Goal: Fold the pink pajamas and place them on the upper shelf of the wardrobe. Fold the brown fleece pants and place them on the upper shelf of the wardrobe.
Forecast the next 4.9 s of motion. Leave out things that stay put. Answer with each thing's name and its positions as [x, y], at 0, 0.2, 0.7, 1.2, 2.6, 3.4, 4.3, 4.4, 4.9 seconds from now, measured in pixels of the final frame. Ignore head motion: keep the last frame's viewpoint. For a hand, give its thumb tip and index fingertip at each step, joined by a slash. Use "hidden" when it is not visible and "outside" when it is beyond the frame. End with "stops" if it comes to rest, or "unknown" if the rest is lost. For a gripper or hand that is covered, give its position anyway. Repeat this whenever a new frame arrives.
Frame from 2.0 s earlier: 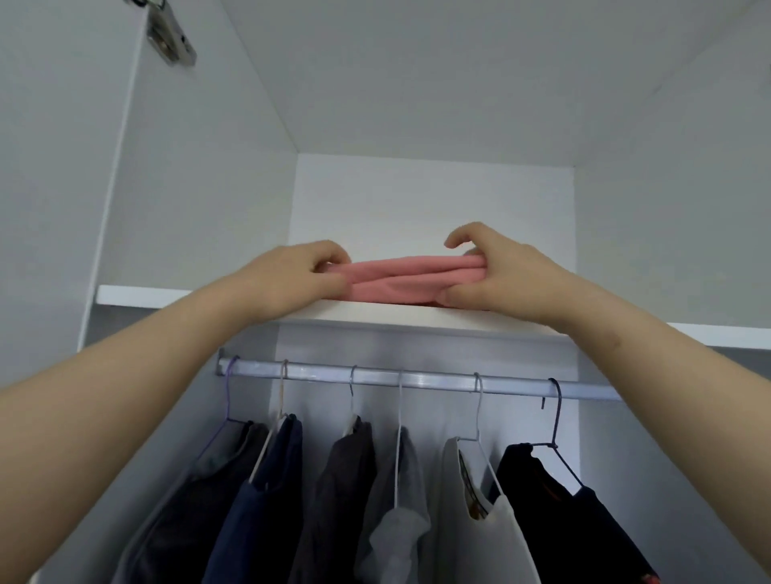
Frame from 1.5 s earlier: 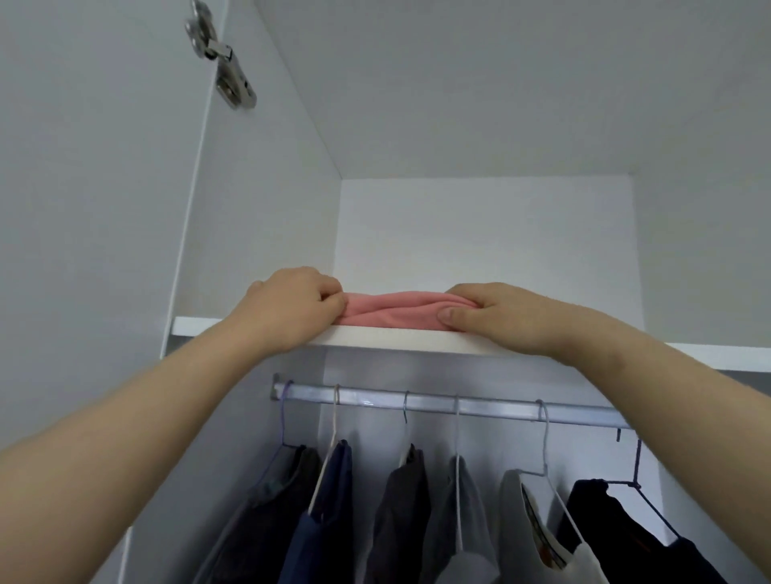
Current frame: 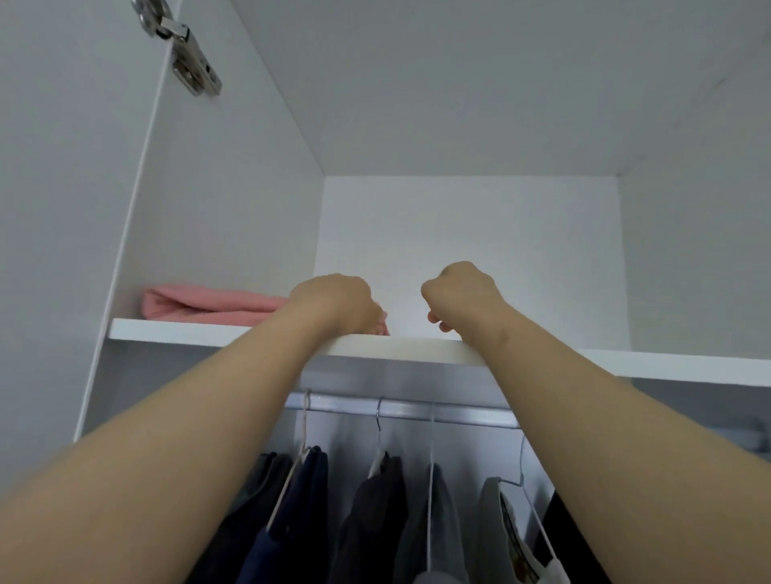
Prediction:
left hand: [374, 311]/[367, 323] [375, 292]/[399, 293] unknown
right hand: [438, 297]/[434, 301] [473, 307]/[466, 295] unknown

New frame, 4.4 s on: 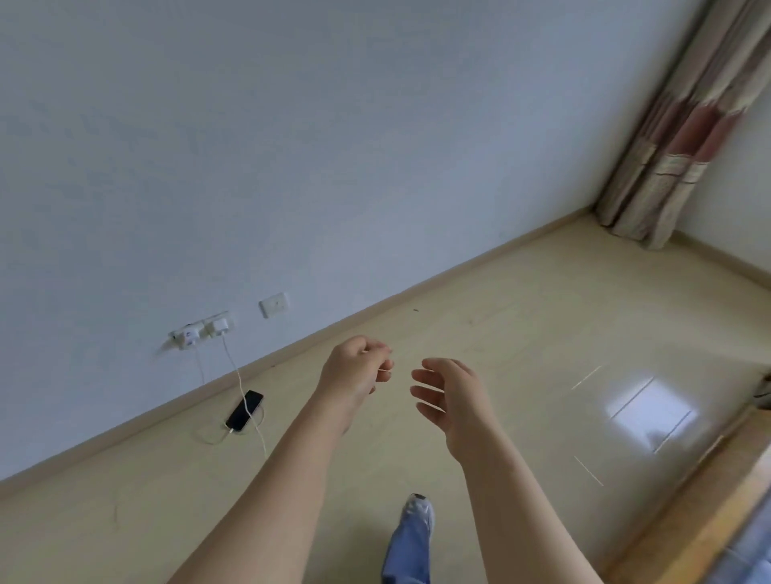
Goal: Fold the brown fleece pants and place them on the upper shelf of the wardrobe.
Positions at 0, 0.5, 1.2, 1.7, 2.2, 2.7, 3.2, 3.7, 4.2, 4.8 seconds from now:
left hand: [387, 344]/[396, 347] [558, 212]/[566, 215] outside outside outside outside outside outside outside outside
right hand: [426, 362]/[420, 361] [587, 239]/[585, 236] outside outside outside outside outside outside outside outside

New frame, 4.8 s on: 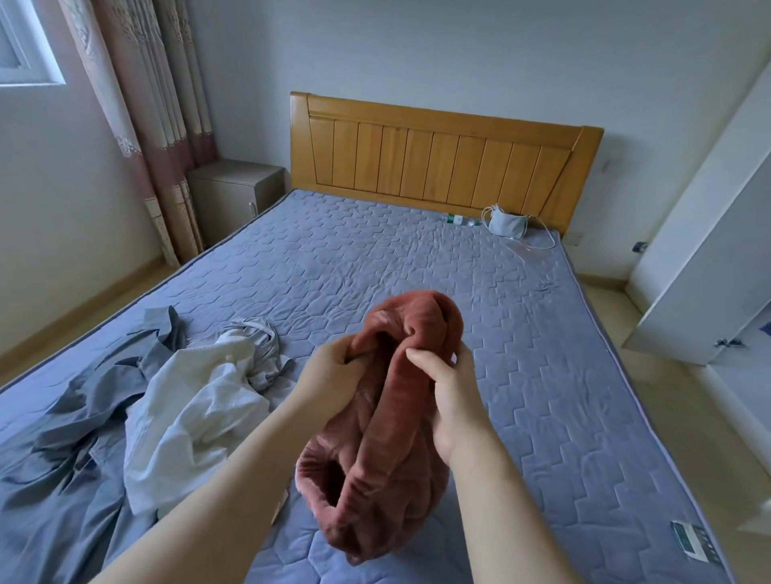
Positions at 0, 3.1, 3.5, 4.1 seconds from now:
brown fleece pants: [383, 434] [405, 262] [386, 279] [370, 264]
left hand: [366, 360]/[381, 351] [267, 111]/[289, 106] [271, 165]/[287, 174] [253, 141]/[280, 149]
right hand: [398, 350]/[422, 328] [600, 147]/[577, 139] [532, 198]/[516, 202] [520, 210]/[508, 209]

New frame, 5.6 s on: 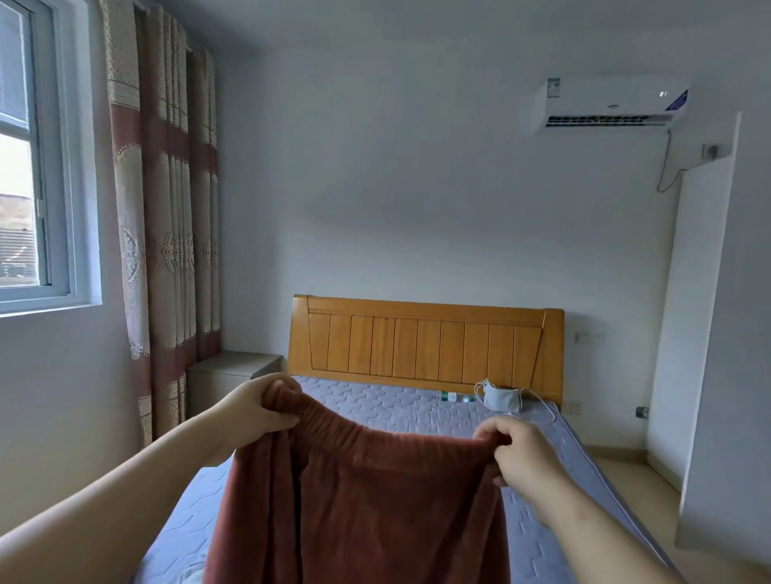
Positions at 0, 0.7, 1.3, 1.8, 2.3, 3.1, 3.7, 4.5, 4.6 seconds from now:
brown fleece pants: [361, 512] [360, 558] [358, 511] [407, 275] [454, 354] [417, 511] [426, 536] [409, 533] [412, 532]
left hand: [292, 427]/[300, 398] [283, 472]/[262, 442] [300, 380]/[282, 375] [289, 38]/[285, 49] [345, 142]/[334, 140] [322, 376]/[334, 386] [404, 386]/[405, 363] [384, 329]/[390, 330] [384, 324]/[389, 327]
right hand: [508, 451]/[472, 442] [478, 500]/[506, 490] [483, 393]/[483, 395] [548, 50]/[572, 55] [558, 105]/[581, 112] [517, 361]/[505, 369] [436, 377]/[433, 366] [432, 404]/[457, 364] [438, 408]/[465, 372]

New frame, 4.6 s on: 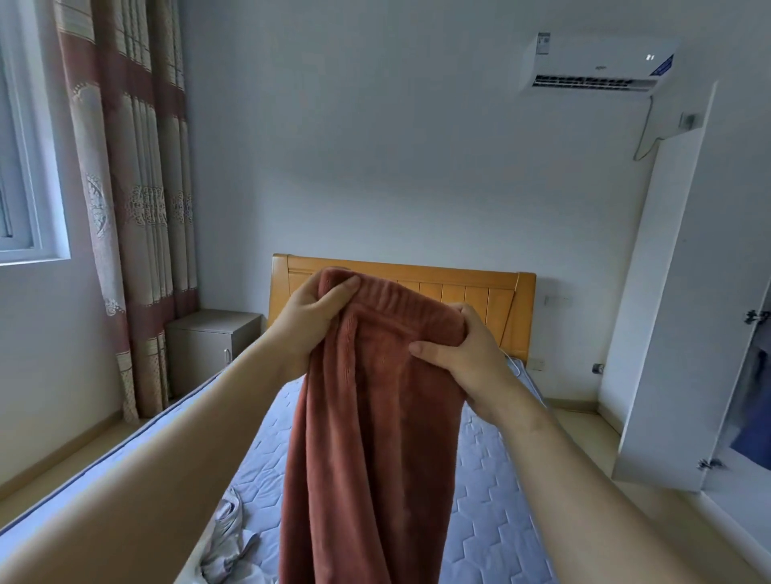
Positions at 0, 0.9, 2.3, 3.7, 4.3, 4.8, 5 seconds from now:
brown fleece pants: [377, 443] [386, 459] [429, 327] [427, 344] [354, 550] outside [414, 458]
left hand: [357, 274]/[362, 277] [340, 338]/[344, 333] [373, 167]/[386, 177] [370, 236]/[373, 236] [272, 321]/[266, 331] [339, 406]/[341, 404] [381, 298]/[383, 295]
right hand: [402, 346]/[427, 317] [425, 353]/[421, 332] [468, 174]/[477, 180] [461, 253]/[479, 242] [415, 373]/[413, 340] [422, 440]/[434, 436] [464, 313]/[473, 311]

